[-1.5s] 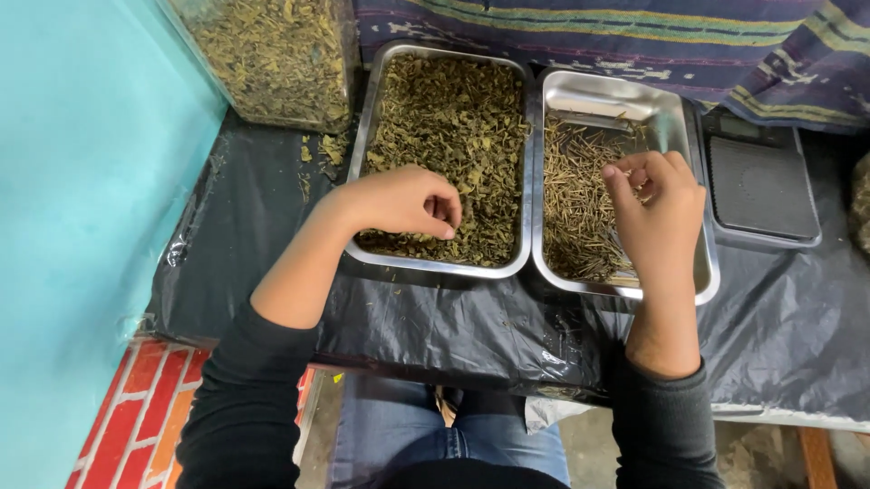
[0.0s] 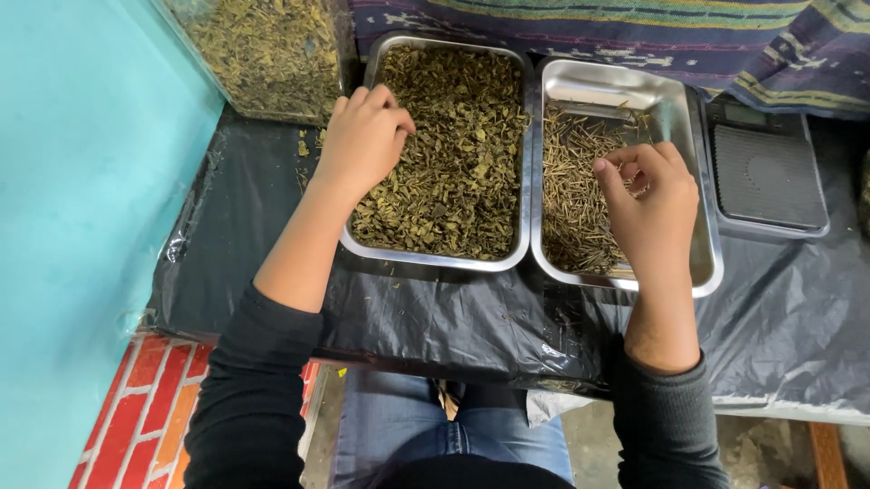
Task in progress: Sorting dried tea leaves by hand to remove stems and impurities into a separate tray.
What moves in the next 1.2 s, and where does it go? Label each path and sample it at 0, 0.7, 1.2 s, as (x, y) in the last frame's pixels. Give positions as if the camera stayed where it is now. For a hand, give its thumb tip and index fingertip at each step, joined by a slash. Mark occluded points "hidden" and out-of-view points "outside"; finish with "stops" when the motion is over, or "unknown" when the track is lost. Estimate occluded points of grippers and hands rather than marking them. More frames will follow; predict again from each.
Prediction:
left hand: (405, 130)/(413, 128) (432, 145)/(462, 128) (444, 161)/(456, 157)

